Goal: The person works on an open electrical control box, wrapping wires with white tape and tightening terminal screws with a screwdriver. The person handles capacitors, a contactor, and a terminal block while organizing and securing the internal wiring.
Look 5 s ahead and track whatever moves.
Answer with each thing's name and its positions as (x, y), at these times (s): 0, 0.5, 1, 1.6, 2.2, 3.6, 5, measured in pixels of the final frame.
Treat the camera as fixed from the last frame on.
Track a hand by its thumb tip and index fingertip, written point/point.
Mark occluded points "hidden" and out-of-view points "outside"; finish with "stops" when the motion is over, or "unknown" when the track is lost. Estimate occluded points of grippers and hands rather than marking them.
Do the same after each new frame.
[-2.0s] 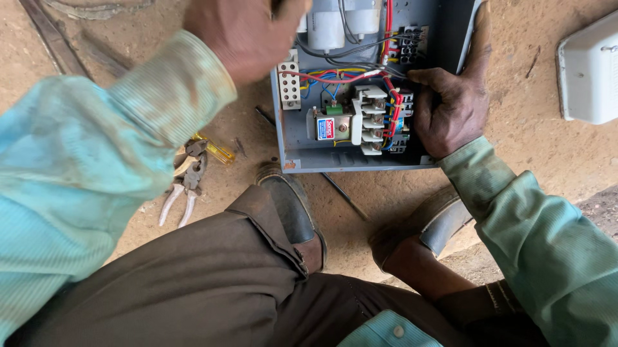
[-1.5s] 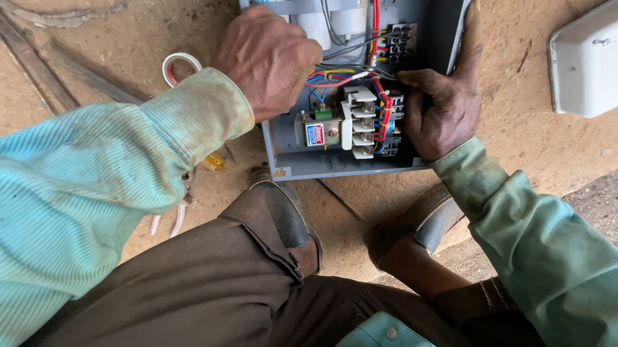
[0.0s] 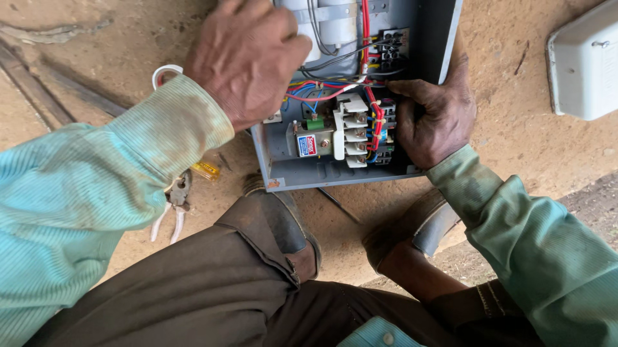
gray electrical control box: (346, 71) (344, 59) (337, 55) stops
white tape roll: (170, 79) (170, 79) (170, 79) (177, 74) (182, 70) (326, 8) (372, 80)
red wire with taped splice: (323, 97) (323, 97) (323, 97) (323, 97) (322, 94) (344, 14) (299, 48)
left hand: (281, 56)/(283, 56) (230, 18)/(225, 11) (204, 53)/(194, 41) (201, 87)/(205, 82) (193, 98)/(187, 76) (331, 8)/outside (359, 93)/(371, 64)
right hand: (408, 98)/(395, 90) (409, 100)/(397, 79) (494, 151)/(487, 130) (394, 99)/(390, 92) (389, 86)/(369, 77) (381, 46)/(384, 42) (383, 89)/(385, 85)

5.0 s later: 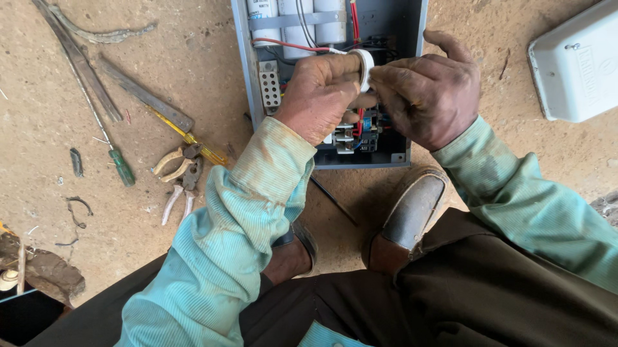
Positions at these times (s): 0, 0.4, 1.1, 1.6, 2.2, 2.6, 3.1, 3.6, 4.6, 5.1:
white tape roll: (361, 70) (361, 80) (407, 86) (396, 58) (335, 72) (337, 71) (338, 71) (341, 76) (334, 67) (335, 69)
red wire with taped splice: (301, 47) (301, 47) (301, 47) (301, 47) (296, 55) (321, 30) (330, 22) (338, 53) (309, 31) (308, 38)
left hand: (355, 86)/(367, 61) (362, 95)/(371, 70) (408, 105)/(421, 84) (404, 81)/(404, 66) (353, 92)/(341, 83) (357, 93)/(343, 84) (353, 93)/(346, 84) (354, 98)/(350, 82) (346, 82)/(343, 69) (358, 72)/(347, 79)
right hand: (374, 80)/(376, 76) (371, 94)/(373, 80) (424, 88)/(437, 86) (449, 30)/(451, 27) (350, 77)/(335, 52) (366, 47)/(366, 33) (373, 52)/(378, 43) (384, 66)/(376, 53) (368, 60)/(373, 54) (366, 57)/(374, 44)

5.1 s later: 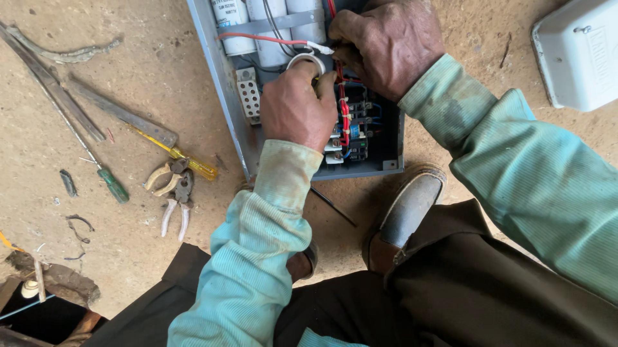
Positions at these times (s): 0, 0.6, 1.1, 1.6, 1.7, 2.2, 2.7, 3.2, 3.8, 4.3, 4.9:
white tape roll: (306, 70) (317, 67) (319, 68) (333, 69) (333, 65) (345, 62) (347, 52) (321, 24) (316, 24) (316, 17) (325, 47)
red wire with taped splice: (275, 40) (277, 44) (279, 46) (280, 37) (280, 35) (248, 39) (248, 66) (248, 78) (270, 54) (289, 32) (279, 7)
left hand: (330, 70)/(320, 79) (340, 75)/(333, 75) (344, 78)/(335, 76) (339, 94)/(345, 64) (332, 98)/(339, 59) (329, 79)/(336, 64) (333, 67)/(337, 53) (338, 45)/(321, 50) (328, 36)/(321, 47) (323, 58)/(317, 44) (334, 62)/(322, 51)
right hand: (339, 53)/(345, 38) (339, 57)/(330, 26) (346, 56)/(349, 50) (341, 54)/(343, 44) (343, 50)/(343, 41) (338, 56)/(343, 39) (341, 48)/(352, 32) (349, 52)/(352, 38) (350, 49)/(350, 41) (348, 47)/(345, 39) (344, 43)/(345, 31)

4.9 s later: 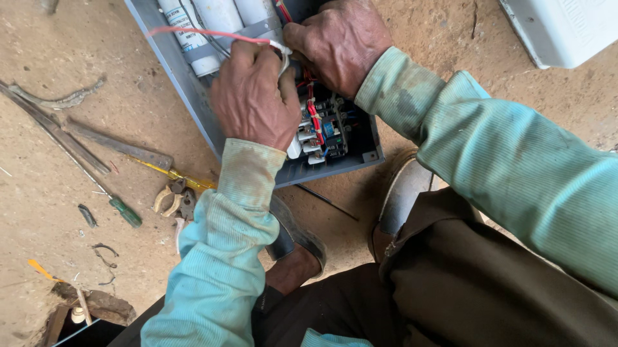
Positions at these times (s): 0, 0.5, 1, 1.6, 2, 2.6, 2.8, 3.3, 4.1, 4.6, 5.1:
white tape roll: (277, 60) (297, 69) (301, 64) (280, 29) (278, 43) (275, 65) (280, 63) (294, 77) (301, 57) (289, 30) (280, 47)
red wire with taped splice: (220, 34) (230, 64) (188, 59) (201, 109) (203, 103) (278, 64) (236, 71) (236, 73) (193, 81) (191, 86) (281, 112)
left hand: (290, 72)/(275, 64) (303, 87)/(307, 67) (281, 70)/(290, 56) (288, 54)/(280, 50) (279, 47)/(267, 54) (292, 90)/(282, 74) (292, 88)/(275, 61) (311, 90)/(301, 83) (275, 72)/(285, 57) (277, 52)/(281, 44) (272, 38)/(253, 44)
right hand: (299, 50)/(298, 39) (306, 49)/(302, 46) (301, 56)/(307, 44) (299, 58)/(306, 39) (302, 53)/(308, 42) (299, 60)/(296, 49) (296, 58)/(299, 47) (300, 58)/(304, 50) (295, 59)/(311, 42) (298, 56)/(287, 15) (300, 51)/(290, 13)

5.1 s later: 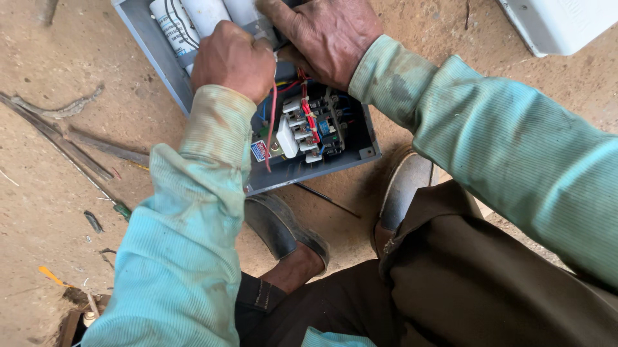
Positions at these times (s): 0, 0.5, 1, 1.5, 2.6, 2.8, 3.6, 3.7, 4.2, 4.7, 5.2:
white tape roll: (268, 49) (261, 64) (255, 64) (275, 77) (251, 30) (245, 38) (246, 50) (244, 45) (242, 37) (269, 78) (262, 46)
red wire with taped splice: (272, 114) (270, 66) (229, 70) (262, 64) (268, 148) (269, 159) (235, 118) (231, 113) (208, 84) (224, 93) hidden
left hand: (261, 41)/(243, 48) (264, 67)/(264, 66) (272, 90)/(256, 69) (293, 88)/(282, 89) (272, 52)/(258, 56) (266, 47)/(255, 58) (252, 76)/(250, 61) (266, 86)/(260, 77) (263, 80)/(234, 42) (285, 84)/(279, 81) (268, 80)/(258, 45)
right hand: (288, 52)/(276, 15) (291, 57)/(279, 42) (281, 58)/(279, 44) (281, 57)/(286, 49) (276, 57)/outside (276, 51)/outside (278, 59)/(274, 47) (277, 57)/(276, 46) (274, 53)/(272, 41) (276, 61)/(275, 47) (282, 60)/(260, 18)

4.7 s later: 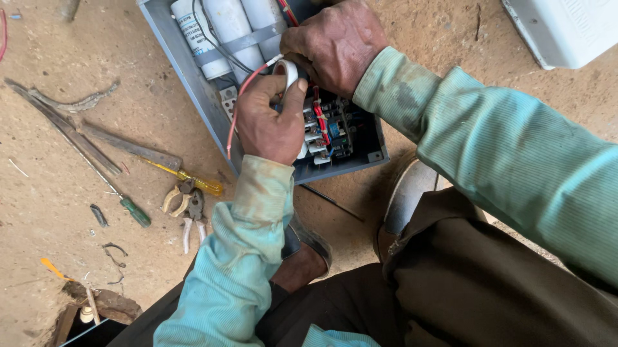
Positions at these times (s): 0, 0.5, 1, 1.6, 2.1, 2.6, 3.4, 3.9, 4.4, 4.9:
white tape roll: (286, 77) (281, 45) (266, 31) (268, 63) (270, 58) (267, 61) (274, 45) (266, 36) (280, 88) (275, 83)
red wire with taped splice: (241, 91) hidden hidden (273, 140) (234, 113) (248, 98) (211, 95) (220, 94) (230, 92) (240, 90)
left hand: (301, 84)/(295, 81) (285, 79)/(278, 45) (283, 52)/(269, 54) (276, 54)/(270, 65) (290, 107)/(273, 69) (280, 96)/(261, 63) (292, 90)/(265, 35) (284, 56)/(273, 59) (272, 63)/(274, 73) (300, 100)/(272, 79)
right hand: (294, 61)/(294, 47) (299, 60)/(280, 18) (288, 57)/outside (291, 59)/(291, 51) (291, 57)/(289, 49) (294, 59)/(289, 51) (292, 66)/(295, 53) (288, 66)/(299, 56) (288, 69)/(283, 57) (288, 68)/(285, 55)

